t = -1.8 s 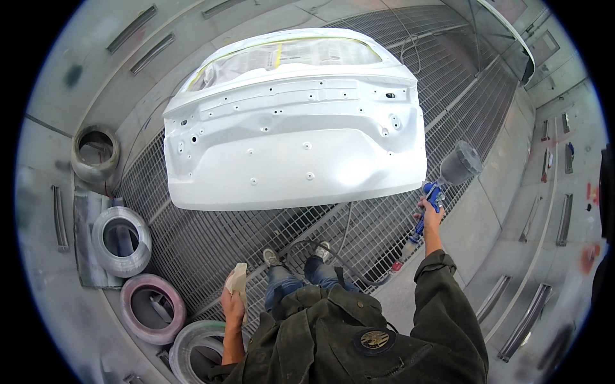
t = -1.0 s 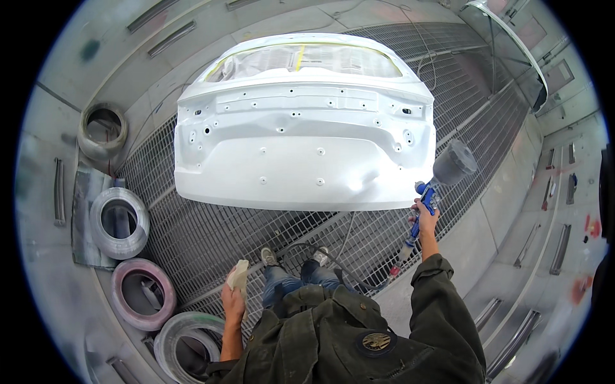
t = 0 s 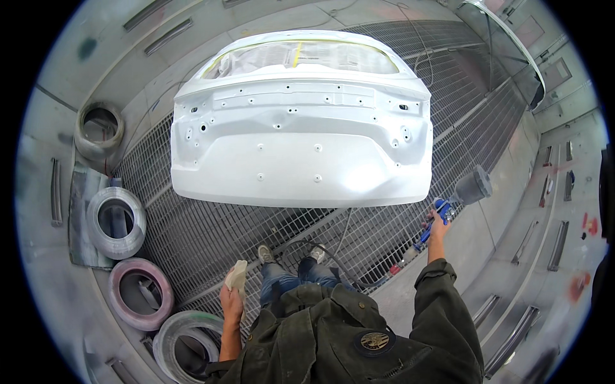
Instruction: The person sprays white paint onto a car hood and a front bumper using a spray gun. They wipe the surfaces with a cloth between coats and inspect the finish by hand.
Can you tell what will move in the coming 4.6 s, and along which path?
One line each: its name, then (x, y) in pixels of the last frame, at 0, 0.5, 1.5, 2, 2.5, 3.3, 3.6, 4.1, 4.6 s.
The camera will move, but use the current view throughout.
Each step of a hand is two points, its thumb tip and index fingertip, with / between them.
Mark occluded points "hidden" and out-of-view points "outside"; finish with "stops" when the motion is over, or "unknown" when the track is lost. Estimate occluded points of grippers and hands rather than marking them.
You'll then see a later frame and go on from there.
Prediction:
blue spray gun with grey cup: (447, 204) (448, 212) (413, 217) (390, 213) (310, 204) (248, 224) (230, 218) (220, 223) (234, 233)
beige wiping cloth: (236, 276) (237, 276) (238, 278) (224, 274) (175, 263) (176, 257) (178, 274) (190, 294) (199, 265)
left hand: (234, 289)/(235, 270) (235, 289)/(236, 270) (235, 289)/(236, 271) (221, 283)/(222, 268) (172, 272)/(174, 257) (172, 266)/(174, 253) (176, 279)/(177, 270) (183, 288)/(187, 288) (192, 262)/(204, 256)
right hand: (433, 211)/(439, 210) (432, 218)/(438, 219) (400, 232)/(400, 229) (378, 229)/(376, 228) (298, 223)/(300, 220) (240, 244)/(243, 241) (225, 240)/(228, 237) (217, 245)/(219, 242) (222, 255)/(239, 238)

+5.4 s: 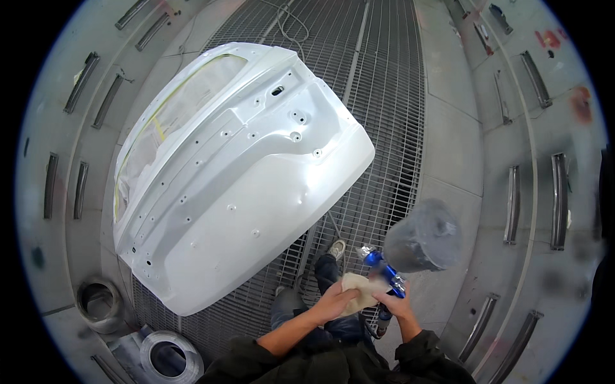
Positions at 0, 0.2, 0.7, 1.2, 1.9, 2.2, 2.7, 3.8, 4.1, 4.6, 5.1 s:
blue spray gun with grey cup: (396, 259) (401, 239) (417, 229) (410, 241) (410, 240) (409, 240) (411, 244) (410, 243) (410, 244) (414, 230) (411, 206)
beige wiping cloth: (361, 292) (373, 260) (373, 247) (368, 256) (368, 256) (369, 255) (369, 257) (368, 256) (369, 259) (374, 240) (373, 241)
left hand: (355, 293)/(363, 284) (371, 258)/(374, 252) (328, 195)/(329, 184) (327, 173)/(329, 154) (322, 176)/(325, 158) (320, 175)/(323, 159) (333, 157)/(336, 142) (327, 163)/(330, 149) (325, 183)/(328, 169) (369, 228)/(367, 218) (361, 246)/(362, 239)
right hand: (372, 295)/(375, 277) (378, 263)/(384, 248) (389, 244)/(392, 239) (385, 256)/(387, 252) (385, 254)/(388, 250) (385, 254)/(388, 249) (387, 257)/(390, 253) (385, 256)/(388, 252) (386, 259)/(387, 255) (388, 247)/(386, 242) (395, 227)/(391, 222)

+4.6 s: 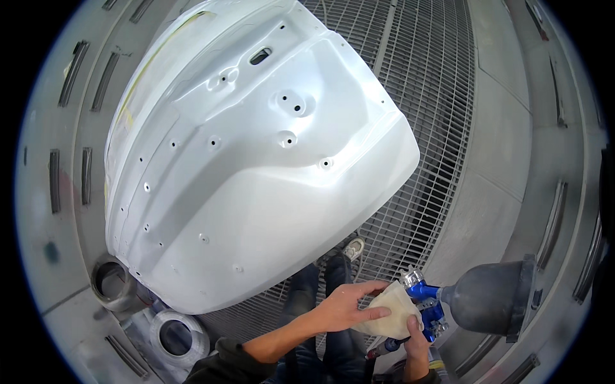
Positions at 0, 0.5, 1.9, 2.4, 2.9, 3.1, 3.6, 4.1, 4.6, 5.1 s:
blue spray gun with grey cup: (449, 300) (457, 286) outside outside outside (483, 331) (479, 290) (480, 280) (493, 274) (496, 254)
beige wiping cloth: (391, 312) (388, 321) outside outside outside outside outside outside outside outside
left hand: (387, 312)/(390, 285) (370, 329)/(374, 316) outside outside outside outside outside outside outside outside
right hand: (407, 319)/(408, 303) (424, 312)/(422, 294) outside outside outside/(402, 378) (449, 346)/(448, 333) (450, 314)/(456, 298) (452, 310)/(463, 287) (465, 298)/(472, 279) (466, 286)/(482, 257)

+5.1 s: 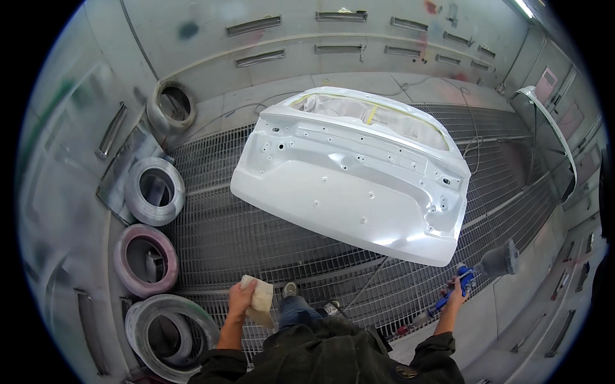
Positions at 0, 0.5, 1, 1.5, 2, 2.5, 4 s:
blue spray gun with grey cup: (471, 274) (463, 263) (446, 262) (438, 269) (446, 286) (448, 285) (461, 288)
beige wiping cloth: (259, 299) (250, 301) (234, 272) (239, 248) (244, 249) (246, 251) (244, 265)
left hand: (253, 281)/(256, 285) (242, 282)/(245, 285) (229, 254)/(232, 259) (236, 227)/(239, 233) (242, 229)/(245, 235) (244, 231)/(247, 237) (241, 244)/(243, 249)
right hand: (458, 279)/(462, 282) (447, 270)/(451, 270) (430, 270)/(435, 271) (419, 278)/(421, 277) (428, 291)/(430, 289) (431, 290)/(431, 288) (445, 293)/(446, 293)

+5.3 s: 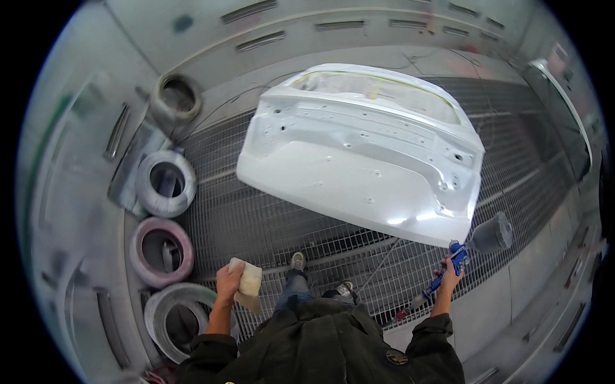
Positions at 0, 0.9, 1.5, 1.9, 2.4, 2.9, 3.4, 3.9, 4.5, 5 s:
blue spray gun with grey cup: (464, 250) (322, 185) (261, 184) (265, 186) (271, 196) (271, 197) (276, 196) (270, 184) (235, 174) (250, 179)
beige wiping cloth: (248, 282) (202, 268) (206, 253) (206, 250) (205, 244) (207, 241) (216, 255) (215, 264) (200, 266) (200, 255)
left hand: (241, 264)/(244, 268) (195, 253)/(198, 258) (200, 239)/(204, 243) (201, 235)/(205, 240) (201, 230)/(205, 234) (204, 228)/(207, 231) (212, 245)/(213, 247) (213, 258)/(209, 255) (196, 260)/(197, 257) (197, 251)/(196, 248)
right hand: (449, 259)/(454, 259) (311, 205)/(316, 200) (253, 202)/(257, 199) (258, 205)/(260, 204) (263, 214)/(265, 213) (263, 214)/(265, 214) (266, 215)/(268, 214) (259, 203)/(267, 197) (235, 195)/(243, 178) (246, 200)/(257, 185)

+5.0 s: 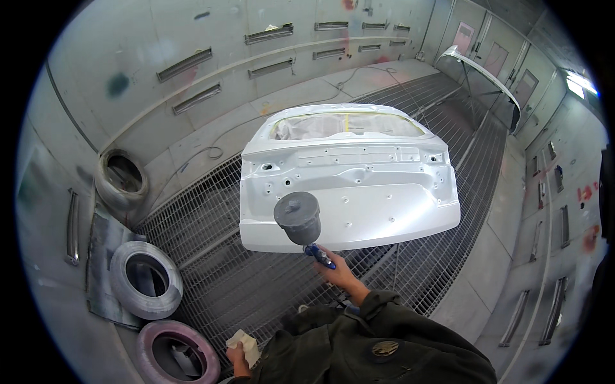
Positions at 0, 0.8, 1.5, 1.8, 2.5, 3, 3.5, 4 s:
blue spray gun with grey cup: (308, 243) (310, 248) (345, 257) (368, 250) (446, 242) (482, 251) (479, 249) (474, 244)
beige wiping cloth: (245, 346) (249, 355) (245, 337) (244, 330) (285, 344) (285, 352) (290, 356) (304, 366)
left hand: (240, 343)/(235, 341) (240, 349)/(237, 349) (237, 327)/(234, 331) (235, 321)/(230, 323) (279, 340)/(273, 339) (280, 346)/(276, 346) (285, 350)/(279, 351) (298, 363)/(294, 368)
right hand: (317, 264)/(317, 245) (315, 268)/(315, 250) (348, 279)/(351, 259) (372, 274)/(374, 256) (441, 259)/(443, 251) (472, 260)/(473, 258) (470, 257)/(474, 257) (463, 251)/(470, 247)

